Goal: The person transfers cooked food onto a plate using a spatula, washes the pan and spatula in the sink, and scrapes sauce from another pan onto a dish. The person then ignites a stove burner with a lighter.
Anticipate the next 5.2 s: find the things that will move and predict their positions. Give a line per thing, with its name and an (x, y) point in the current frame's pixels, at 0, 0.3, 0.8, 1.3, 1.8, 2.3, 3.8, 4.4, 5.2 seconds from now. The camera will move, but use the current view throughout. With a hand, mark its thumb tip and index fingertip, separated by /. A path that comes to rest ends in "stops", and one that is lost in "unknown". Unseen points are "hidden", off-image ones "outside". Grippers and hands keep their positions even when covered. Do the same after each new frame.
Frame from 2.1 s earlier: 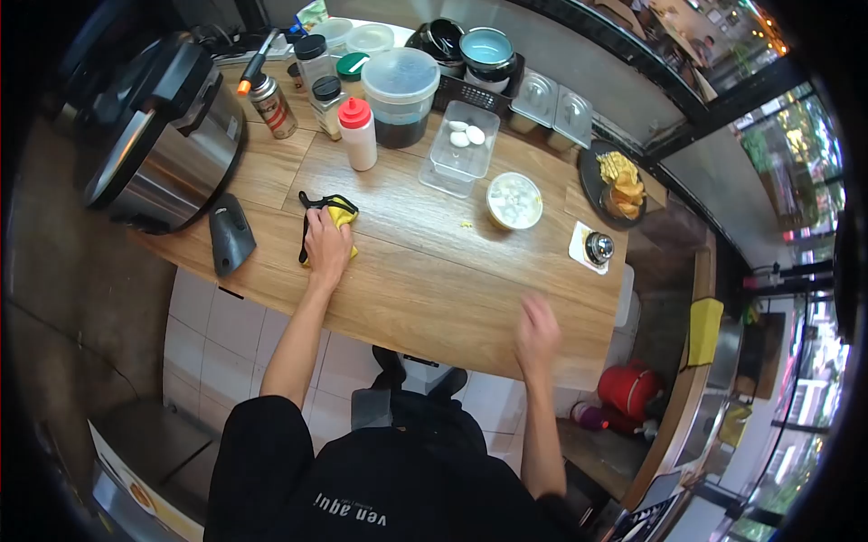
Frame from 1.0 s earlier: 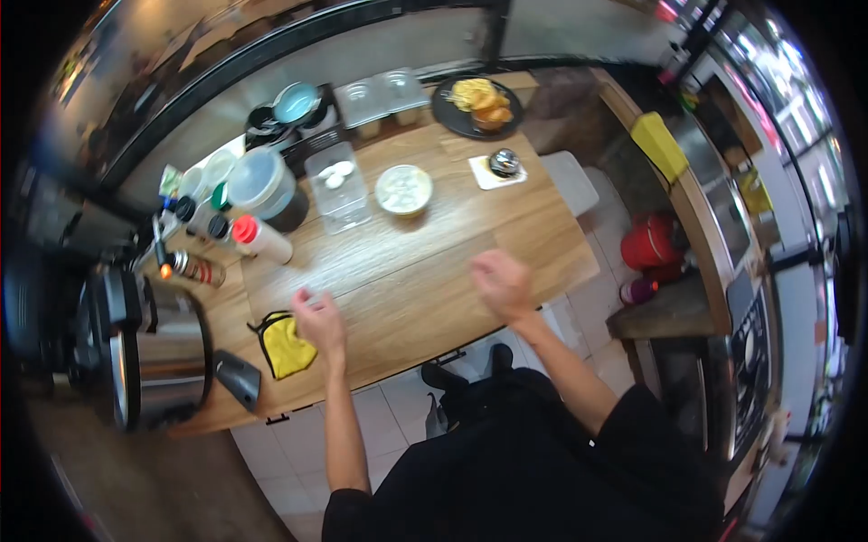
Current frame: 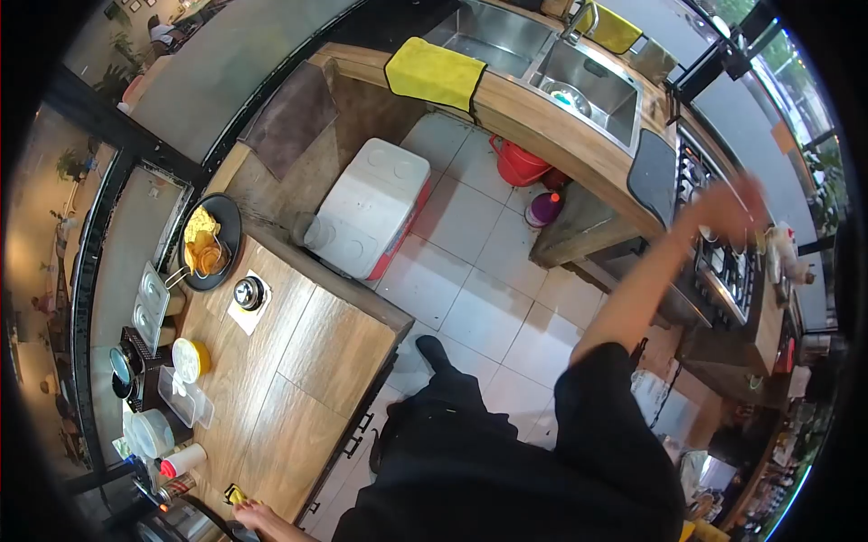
left hand: (235, 503)/(240, 504) outside outside outside outside outside outside outside outside
right hand: (725, 179)/(732, 186) (521, 286)/(527, 281) (387, 454)/(382, 448) outside/(382, 541) outside outside outside outside outside

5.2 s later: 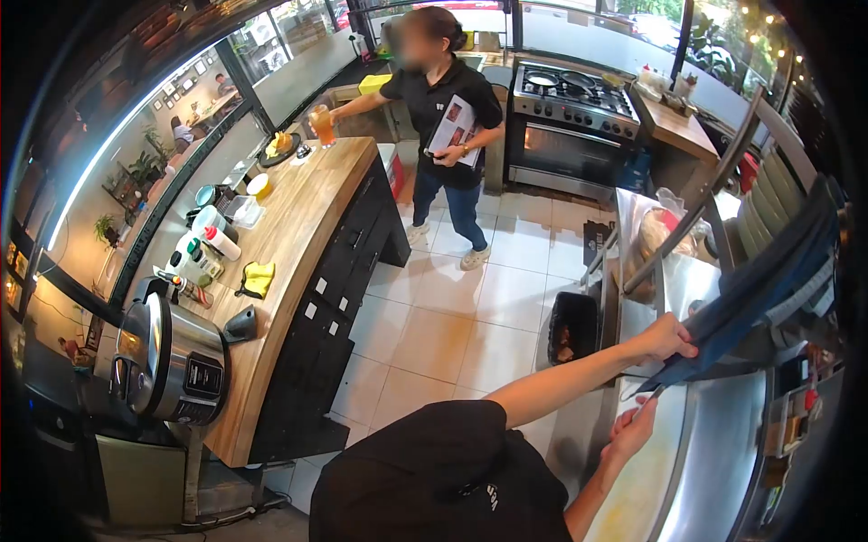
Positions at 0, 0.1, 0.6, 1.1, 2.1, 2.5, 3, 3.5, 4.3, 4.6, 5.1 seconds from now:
long metal tongs: (647, 402) (646, 398) (656, 411) (678, 538) hidden hidden hidden hidden hidden hidden hidden
dark blue towel: (753, 305) (745, 293) (767, 277) (756, 258) (767, 266) (772, 270) (754, 287) hidden hidden hidden hidden
small black frying pan: (542, 80) (542, 80) (542, 80) (542, 80) (542, 80) (542, 80) (542, 80) (542, 80) (544, 80) (536, 61) (477, 80)
left hand: (694, 352)/(690, 354) (687, 352)/(682, 352) (690, 382)/(680, 381) (684, 333)/(677, 326) unknown
right hand: (656, 403)/(639, 402) (642, 413)/(626, 412) (658, 415)/(645, 409) outside unknown

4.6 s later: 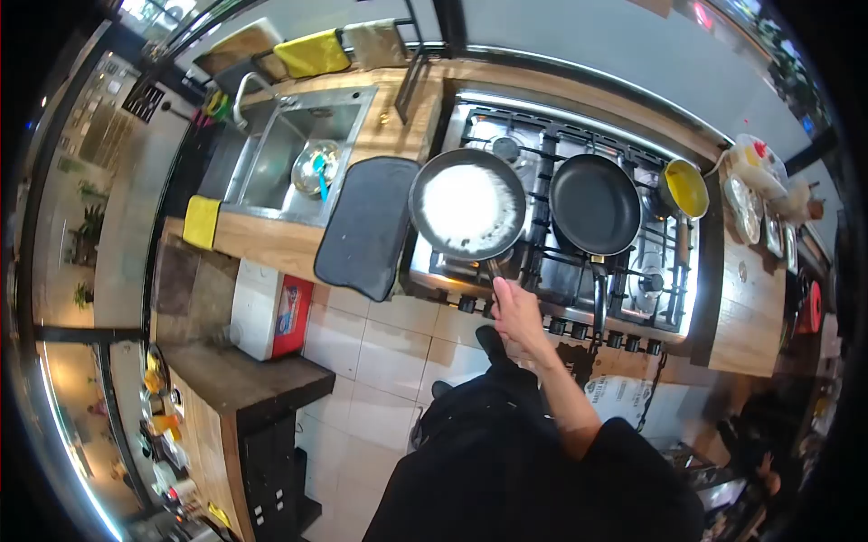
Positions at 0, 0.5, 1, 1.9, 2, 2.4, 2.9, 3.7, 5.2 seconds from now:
small black frying pan: (468, 205) (287, 395) (262, 463) (214, 377) (213, 376) (213, 374) (208, 361) (208, 361) outside
teal silicone spatula: (321, 175) (321, 175) (321, 175) (321, 175) (321, 175) (319, 169) (263, 106) (255, 119) outside
left hand: (399, 476)/(405, 480) (339, 458)/(352, 443) (300, 484)/(308, 483) (245, 394)/(249, 398) (245, 393)/(249, 397) (244, 394)/(248, 398) (242, 389)/(246, 394) (245, 394)/(248, 398) outside
right hand: (506, 282)/(501, 303) (343, 437)/(352, 455) (295, 447)/(315, 449) (325, 197)/(351, 187) (332, 192)/(359, 183) (321, 175)/(326, 179) (273, 128)/(280, 121) (266, 139)/(273, 136) outside

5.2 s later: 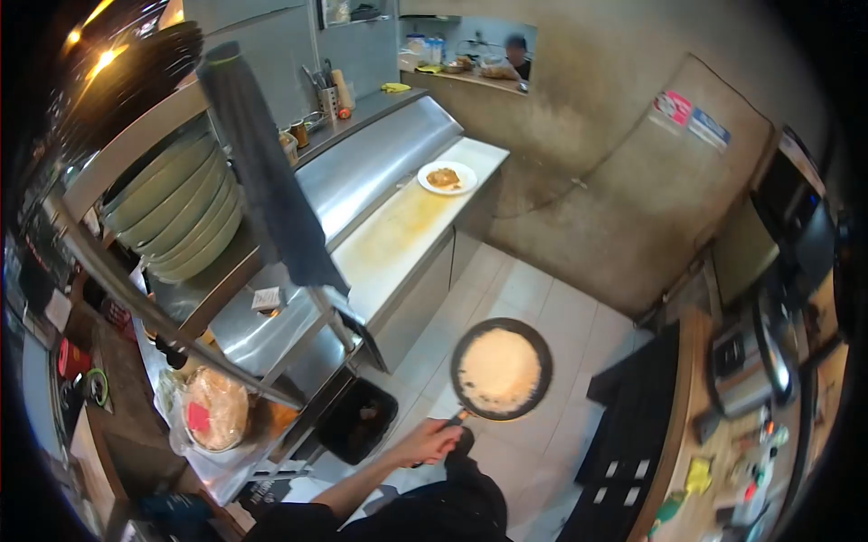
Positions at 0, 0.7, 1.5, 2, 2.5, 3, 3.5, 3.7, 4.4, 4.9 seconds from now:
small black frying pan: (502, 369) (451, 158) (449, 141) (445, 140) (438, 150) (437, 158) stops
teal silicone spatula: (663, 516) (477, 117) (450, 112) (443, 110) (441, 112) (446, 127) (442, 123) (443, 124) (448, 131) (450, 131)
left hand: (458, 407)/(451, 422) (450, 187)/(455, 199) (473, 153)/(483, 161) (468, 154)/(478, 162) (460, 164)/(468, 173) stops
right hand: (651, 513)/(664, 503) (487, 117)/(488, 117) (447, 111)/(446, 111) (444, 109)/(441, 111) (444, 113)/(444, 114) (447, 124)/(447, 125) (445, 125)/(444, 127) (449, 128)/(449, 129) stops

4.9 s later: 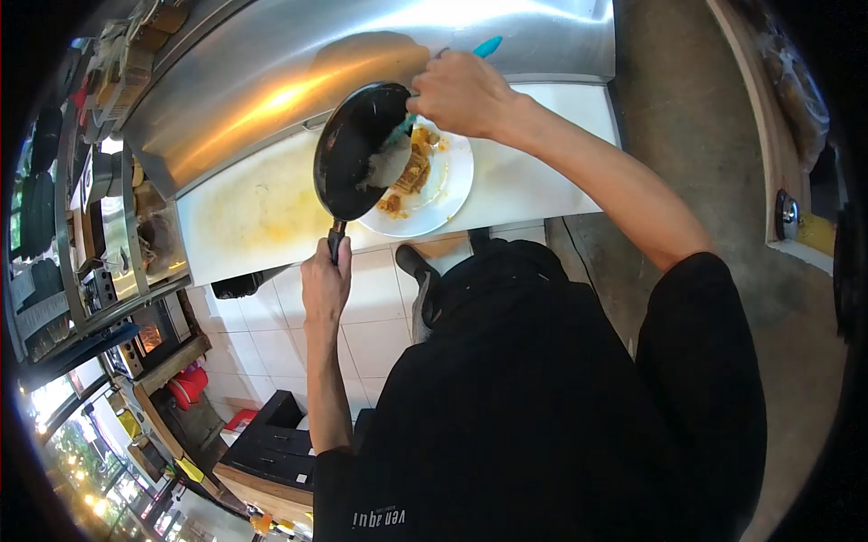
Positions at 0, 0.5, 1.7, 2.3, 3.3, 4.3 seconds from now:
small black frying pan: (365, 150) (363, 154) (353, 148) (337, 139) (301, 145) (368, 138)
teal silicone spatula: (431, 98) (428, 108) (408, 97) (440, 151) (450, 145) (412, 92)
left hand: (347, 240)/(336, 255) (346, 243)/(335, 257) (331, 238)/(316, 252) (321, 234)/(307, 248) (308, 240)/(302, 257) (348, 234)/(332, 246)
right hand: (434, 103)/(432, 107) (423, 130)/(421, 131) (421, 101)/(414, 105) (461, 145)/(459, 140) (468, 138)/(465, 134) (427, 91)/(425, 87)

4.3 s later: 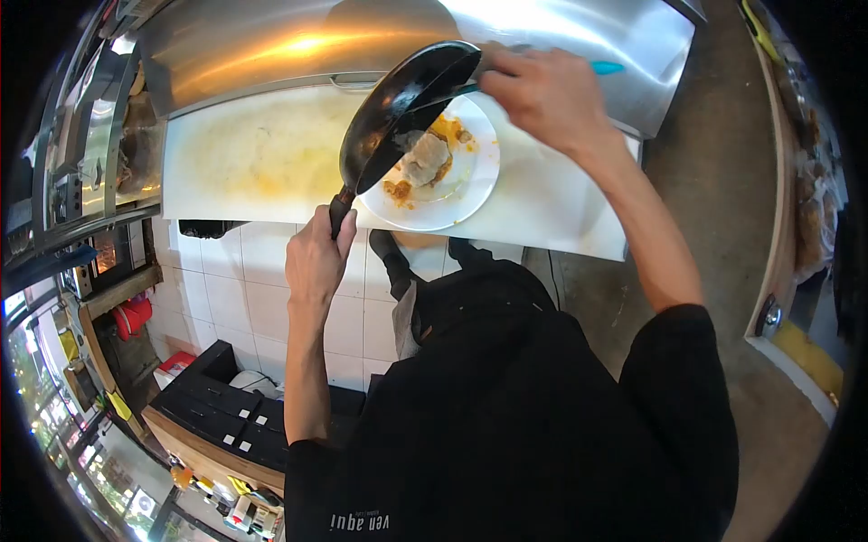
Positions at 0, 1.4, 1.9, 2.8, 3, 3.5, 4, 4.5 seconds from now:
small black frying pan: (407, 117) (346, 93) (325, 115) (362, 100) (246, 163) (143, 333) (107, 373) (78, 375)
teal silicone spatula: (481, 87) (480, 135) (489, 139) (448, 162) (279, 183) (142, 347) (102, 377) (82, 381)
left hand: (353, 214)/(331, 222) (328, 207)/(316, 227) (329, 236)/(320, 245) (349, 208)/(350, 212) (263, 257)/(288, 273) (165, 354)/(175, 346) (119, 373)/(121, 370) (89, 380)/(91, 379)
right hand: (498, 92)/(497, 87) (498, 144)/(500, 140) (520, 161)/(523, 154) (471, 191)/(473, 178) (302, 254)/(300, 225) (159, 368)/(156, 347) (110, 379)/(113, 373) (87, 304)/(89, 299)

